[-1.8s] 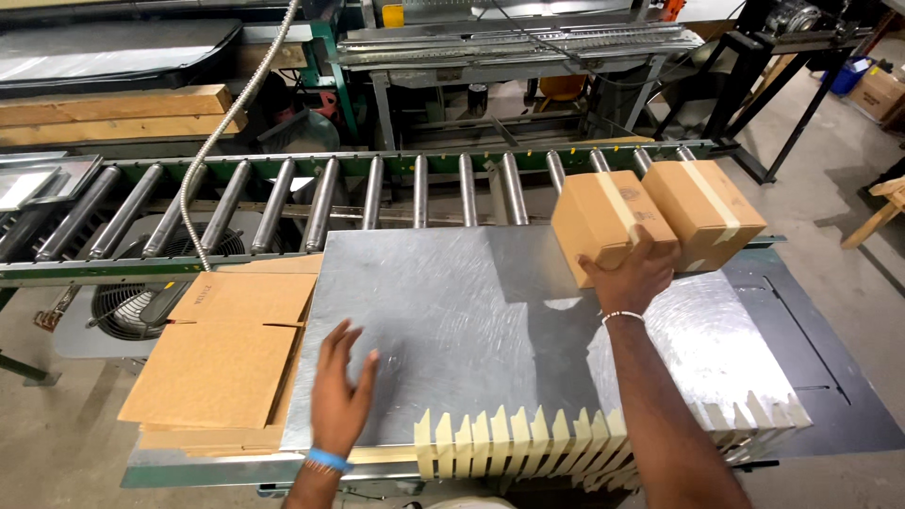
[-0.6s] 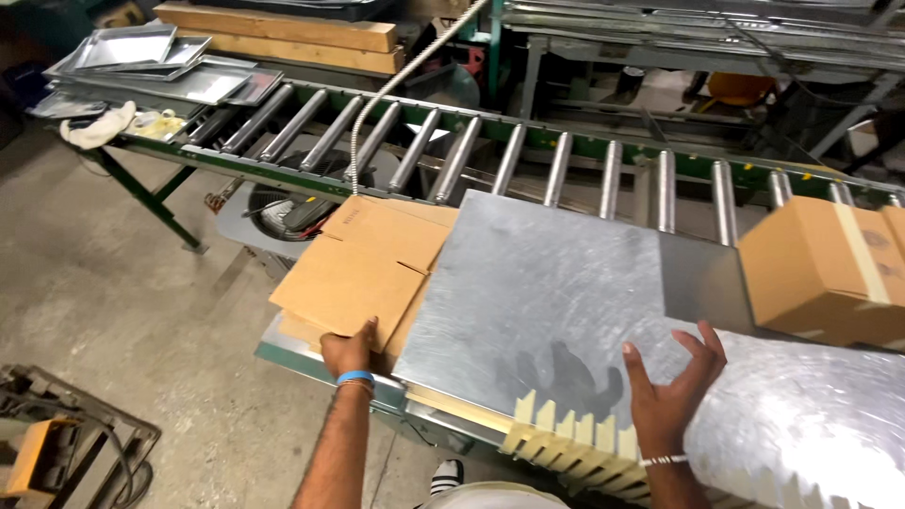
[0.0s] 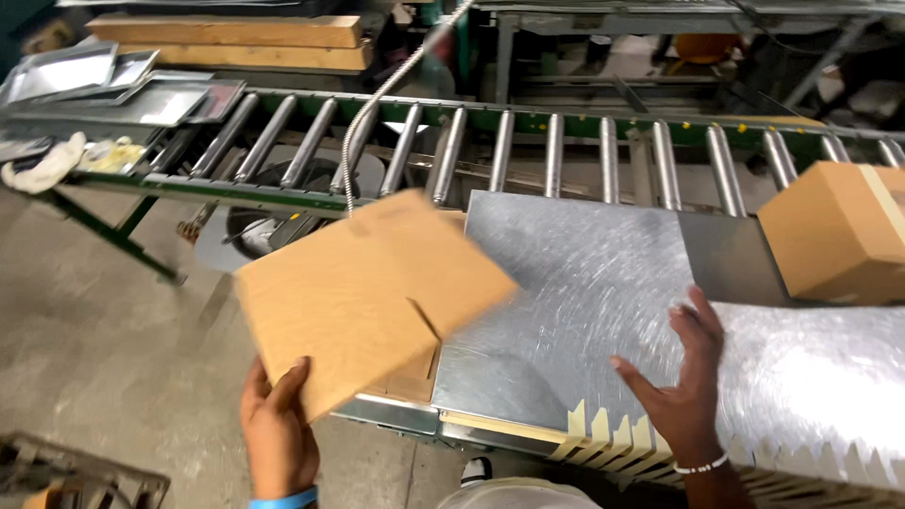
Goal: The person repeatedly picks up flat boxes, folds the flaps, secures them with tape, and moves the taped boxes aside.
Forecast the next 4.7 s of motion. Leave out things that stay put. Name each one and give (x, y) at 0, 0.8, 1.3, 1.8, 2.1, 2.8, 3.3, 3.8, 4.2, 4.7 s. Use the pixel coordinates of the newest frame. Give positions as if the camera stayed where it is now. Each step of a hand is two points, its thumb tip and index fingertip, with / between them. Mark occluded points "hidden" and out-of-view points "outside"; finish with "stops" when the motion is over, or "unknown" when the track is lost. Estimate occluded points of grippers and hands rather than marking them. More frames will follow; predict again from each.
small brown cardboard box: (371, 297) (664, 290) (650, 273) (716, 291) (690, 281) (693, 288) (687, 287) stops
strip of masking tape: (571, 430) (571, 430) (571, 430) (571, 430) (571, 430) (571, 430) (571, 430) (579, 416) (578, 429) (565, 453)
left hand: (304, 360)/(293, 338) (617, 321)/(602, 254) (593, 232)/(535, 205) (644, 269)/(609, 211) (648, 258)/(602, 198) (667, 287)/(657, 241) (669, 328)/(661, 247) (583, 411)/(583, 383) (578, 401)/(582, 394) (552, 494)/(559, 485)
right hand: (620, 357)/(676, 314) (647, 393)/(682, 339) (734, 332)/(725, 295) (767, 329)/(811, 242) (775, 327)/(792, 244) (743, 287)/(745, 237) (728, 297)/(726, 243) (735, 297)/(732, 250) stops

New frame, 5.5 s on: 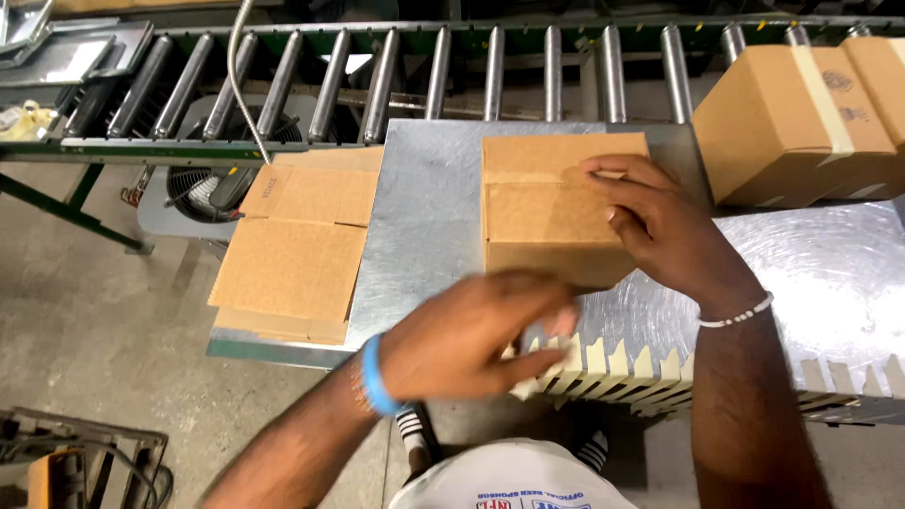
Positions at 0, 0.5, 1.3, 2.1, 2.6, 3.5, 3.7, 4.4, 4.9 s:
strip of masking tape: (544, 368) (618, 219) (543, 180) (550, 172) (552, 171) (573, 163) (572, 150) (571, 175) (571, 177)
left hand: (573, 355)/(562, 332) (589, 196)/(582, 161) (473, 168)/(454, 167) (475, 175)/(453, 174) (468, 181)/(458, 183) (529, 208)/(520, 169) (528, 208)/(516, 169) (528, 210)/(524, 165) (527, 212)/(525, 166)
right hand: (611, 206)/(583, 179) (626, 202)/(592, 201) (613, 171)/(611, 214) (633, 160)/(621, 176) (629, 160)/(609, 164) (661, 149)/(680, 167) (652, 118)/(666, 149) (656, 169)/(669, 174) (653, 171)/(668, 181)

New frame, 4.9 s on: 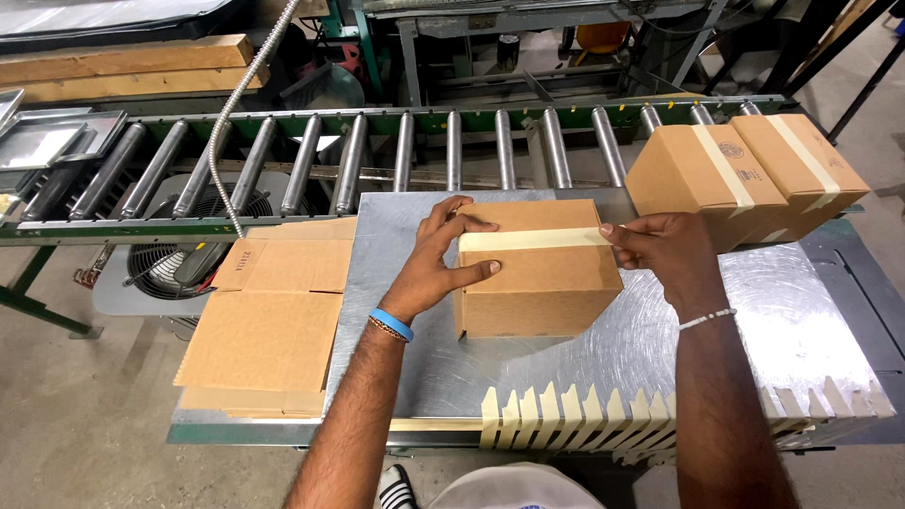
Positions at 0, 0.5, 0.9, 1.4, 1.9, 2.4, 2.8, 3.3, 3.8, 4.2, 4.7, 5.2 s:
small brown cardboard box: (537, 266) (538, 266) (530, 267) (532, 267) (529, 268) (526, 270) (526, 269) (527, 275) (508, 277) (504, 261) stops
left hand: (500, 271)/(494, 231) (500, 269)/(494, 228) (581, 292)/(577, 234) (530, 280)/(478, 228) (500, 280)/(460, 228) (506, 273)/(483, 233) (484, 283)/(441, 244) (436, 301)/(434, 268) (458, 297)/(478, 288) (485, 284)/(428, 230) (488, 286)/(460, 238) (488, 295)/(444, 257)
right hand: (603, 230)/(617, 237) (602, 229)/(614, 239) (597, 234)/(606, 248) (593, 233)/(602, 253) (591, 292)/(586, 283) (570, 247)/(578, 226) (574, 258)/(580, 230) (613, 307)/(609, 262) (579, 295)/(542, 293) (529, 267)/(579, 218) (536, 267)/(533, 244) (521, 267)/(517, 236)

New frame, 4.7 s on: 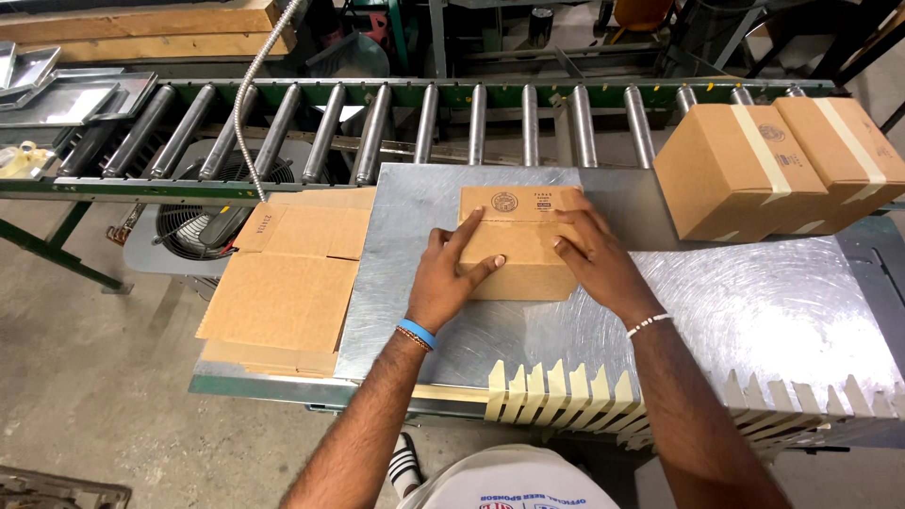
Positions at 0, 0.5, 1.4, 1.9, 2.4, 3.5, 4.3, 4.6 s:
strip of masking tape: (496, 390) (496, 390) (506, 396) (504, 413) (441, 470) (506, 215) stops
left hand: (503, 259)/(478, 211) (502, 268)/(461, 228) (501, 380)/(498, 361) (492, 429)/(482, 433) (449, 436)/(448, 439) (452, 210)/(443, 212) (458, 215)/(457, 224) (447, 222)/(445, 231)
right hand: (553, 243)/(552, 220) (537, 242)/(536, 211) (542, 248)/(541, 212) (544, 247)/(540, 217) (548, 249)/(529, 230) (539, 219)/(557, 234) (541, 208)/(555, 220) (540, 210)/(555, 222)

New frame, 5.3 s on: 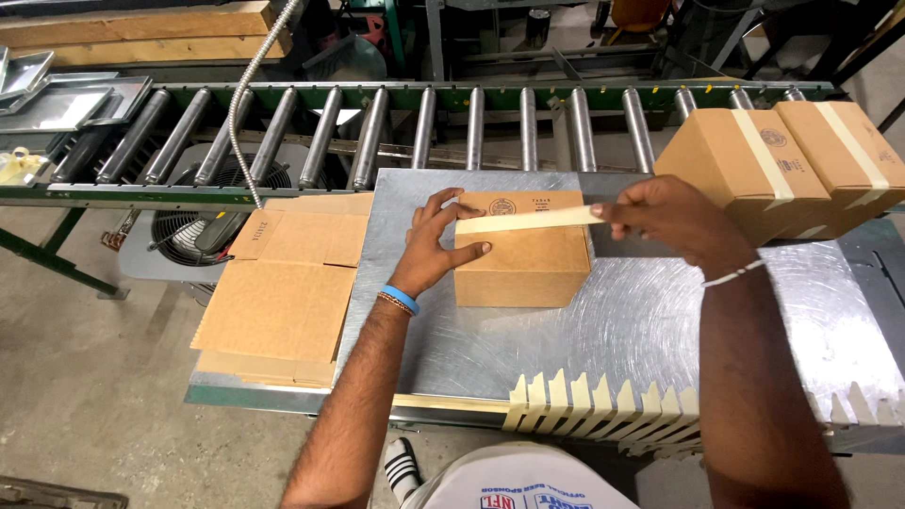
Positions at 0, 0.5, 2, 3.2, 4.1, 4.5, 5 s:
strip of masking tape: (523, 221) (521, 204) (516, 225) (522, 225) (504, 236) (503, 238) (518, 235)
left hand: (487, 250)/(481, 215) (489, 248)/(475, 221) (578, 274)/(572, 226) (481, 241)/(479, 214) (455, 224)/(448, 222) (449, 224)/(448, 227) (452, 207)/(460, 216)
right hand: (594, 209)/(613, 232) (577, 178)/(585, 198) (581, 226)/(590, 245) (580, 238)/(583, 252) (558, 307)/(570, 223) (558, 288)/(566, 220) (544, 309)/(582, 231)

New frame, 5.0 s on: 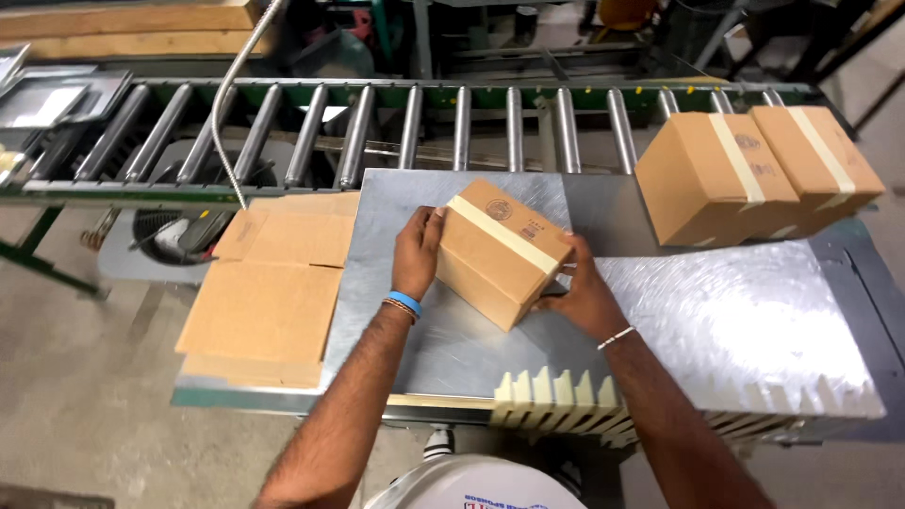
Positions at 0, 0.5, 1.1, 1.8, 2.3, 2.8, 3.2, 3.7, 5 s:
small brown cardboard box: (502, 252) (526, 227) (726, 175) outside (898, 109) hidden hidden hidden (796, 85)
small brown cardboard box: (269, 283) (269, 283) (269, 283) (269, 283) (269, 283) (269, 283) (275, 288) (202, 301) (491, 243)
strip of masking tape: (503, 235) (532, 217) (761, 167) outside outside hidden hidden hidden (846, 16)
left hand: (438, 208)/(447, 217) (530, 277)/(483, 252) (644, 323)/(638, 231) (536, 280)/(512, 230) (363, 289)/(330, 262) (279, 347)/(267, 374) (297, 345)/(270, 372) (181, 357)/(181, 354) (388, 209)/(412, 179)
right hand: (529, 307)/(566, 231) (567, 306)/(592, 266) (642, 279)/(775, 237) (874, 134)/outside (869, 147)/outside (687, 256)/(766, 233) (554, 306)/(588, 267) (568, 305)/(596, 277) (515, 321)/(536, 269)

